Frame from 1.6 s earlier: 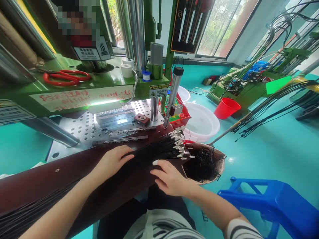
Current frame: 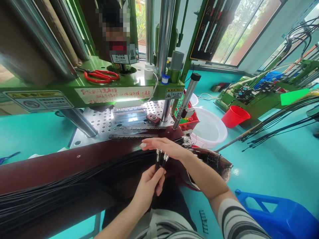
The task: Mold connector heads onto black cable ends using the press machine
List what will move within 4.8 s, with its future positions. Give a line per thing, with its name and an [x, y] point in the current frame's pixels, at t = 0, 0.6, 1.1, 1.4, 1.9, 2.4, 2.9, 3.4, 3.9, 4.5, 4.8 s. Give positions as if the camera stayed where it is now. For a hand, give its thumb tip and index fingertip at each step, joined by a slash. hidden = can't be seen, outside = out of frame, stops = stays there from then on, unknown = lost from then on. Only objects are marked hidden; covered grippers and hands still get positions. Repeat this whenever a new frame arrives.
small bunch of black cables with metal plugs: [160, 164] [160, 161] [159, 167] [127, 152] [128, 156] [145, 148] [141, 145] stops
slotted metal fixture bar: [132, 136] [132, 136] [132, 136] [134, 135] [138, 137] [148, 130] [147, 130] [143, 131] stops
left hand: [163, 167]/[165, 173] [163, 158]/[166, 162] [163, 158]/[167, 163] [136, 149]/[138, 153] [137, 151]/[133, 157] [155, 146]/[149, 151] [147, 141]/[144, 145] [145, 140]/[143, 145] stops
right hand: [152, 142]/[143, 141] [156, 142]/[144, 139] [147, 154]/[140, 140] [154, 137]/[148, 132] [154, 149]/[151, 147] [156, 139]/[151, 135] [157, 140]/[152, 134] [154, 143]/[150, 136] stops

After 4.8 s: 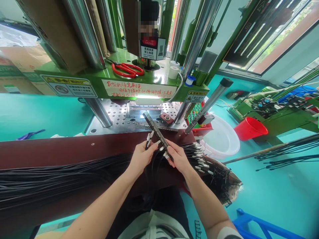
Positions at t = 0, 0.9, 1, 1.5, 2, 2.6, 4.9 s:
small bunch of black cables with metal plugs: [152, 145] [144, 152] [145, 152] [145, 152] [141, 151] [141, 150] [141, 113]
slotted metal fixture bar: [157, 131] [157, 133] [157, 133] [153, 135] [152, 135] [149, 136] [149, 108]
left hand: [160, 143]/[154, 149] [137, 133]/[137, 140] [146, 136]/[142, 142] [153, 137]/[147, 143] [139, 137]/[139, 149] [145, 139]/[143, 151] [150, 117]/[150, 117]
right hand: [168, 146]/[163, 138] [168, 145]/[164, 138] [167, 146]/[163, 139] [162, 150]/[160, 140] stops

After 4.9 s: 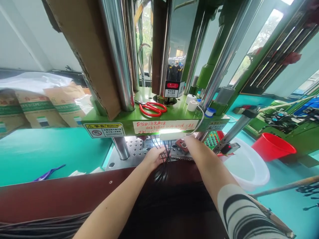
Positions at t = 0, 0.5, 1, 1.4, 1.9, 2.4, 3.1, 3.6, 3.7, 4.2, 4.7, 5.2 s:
large bundle of black cables: [142, 206] [142, 206] [142, 206] [136, 211] [133, 198] [142, 195] stops
small bunch of black cables with metal plugs: [163, 147] [164, 148] [165, 151] [171, 156] [171, 156] [168, 152] [162, 148] [162, 150] [163, 150] [165, 148] stops
left hand: [168, 146]/[167, 147] [167, 142]/[166, 142] [160, 143]/[157, 142] [114, 236]/[118, 200] [133, 208]/[131, 184] [169, 155]/[167, 143] [161, 156]/[162, 142] [160, 155]/[161, 143] [160, 154]/[161, 143] [152, 141]/[149, 137] [153, 139]/[151, 136] [156, 139]/[154, 138]

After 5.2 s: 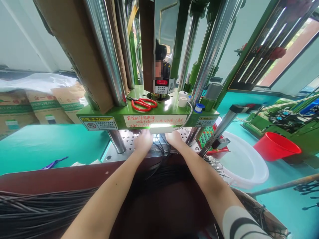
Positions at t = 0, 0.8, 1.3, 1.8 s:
left hand: [151, 134]/[149, 133] [158, 135]/[157, 136] [158, 133]/[158, 133] [158, 137]/[157, 132]
right hand: [166, 133]/[166, 134] [161, 134]/[161, 134] [161, 133]/[161, 133] [158, 134]/[159, 133]

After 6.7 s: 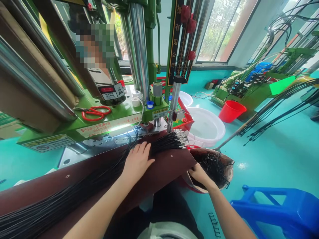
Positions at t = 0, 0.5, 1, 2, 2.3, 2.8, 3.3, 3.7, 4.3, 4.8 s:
small bunch of black cables with metal plugs: hidden hidden [163, 134] [169, 145] [169, 147] [167, 153] [184, 158] [188, 149] [186, 145] [189, 148]
left hand: [151, 158]/[149, 146] [150, 148]/[150, 148] [148, 153]/[146, 161] [145, 150]/[148, 152] [143, 152]/[146, 154] [147, 160]/[149, 159] [172, 171]/[171, 174] [184, 153]/[181, 160] [181, 142]/[181, 147] [185, 147]/[186, 153]
right hand: [189, 169]/[183, 163] [192, 171]/[185, 164] [185, 159]/[180, 151] [174, 143]/[173, 142] [175, 145]/[174, 144] [172, 145]/[170, 144] [188, 148]/[186, 147] [189, 146]/[187, 143] [193, 141]/[189, 138] [194, 141]/[190, 141]

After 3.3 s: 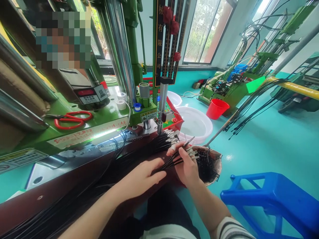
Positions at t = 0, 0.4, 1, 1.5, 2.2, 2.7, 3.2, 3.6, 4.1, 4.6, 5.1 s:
slotted metal fixture bar: hidden hidden hidden hidden hidden [140, 137] [141, 143] [148, 143] [147, 143] [149, 146] [148, 147]
small bunch of black cables with metal plugs: [175, 158] [179, 149] [177, 145] [180, 147] [168, 184] [133, 169] [131, 170] [149, 162] [150, 162] [148, 162] [146, 163]
left hand: [164, 173]/[163, 176] [175, 154]/[172, 161] [172, 143]/[172, 148] [176, 148]/[178, 153] [174, 173]/[174, 181] [139, 166]/[139, 171] [139, 167]/[136, 172] [156, 160]/[153, 166] [158, 161]/[155, 167] [157, 159]/[153, 165] [157, 161]/[151, 166]
right hand: [179, 148]/[177, 147] [180, 146]/[178, 143] [183, 140]/[180, 138] [185, 140]/[181, 140] [163, 169]/[153, 160] [144, 139]/[140, 137] [152, 147]/[150, 145] [161, 155]/[155, 152] [160, 157]/[156, 151] [160, 156]/[156, 152] [161, 158]/[156, 154]

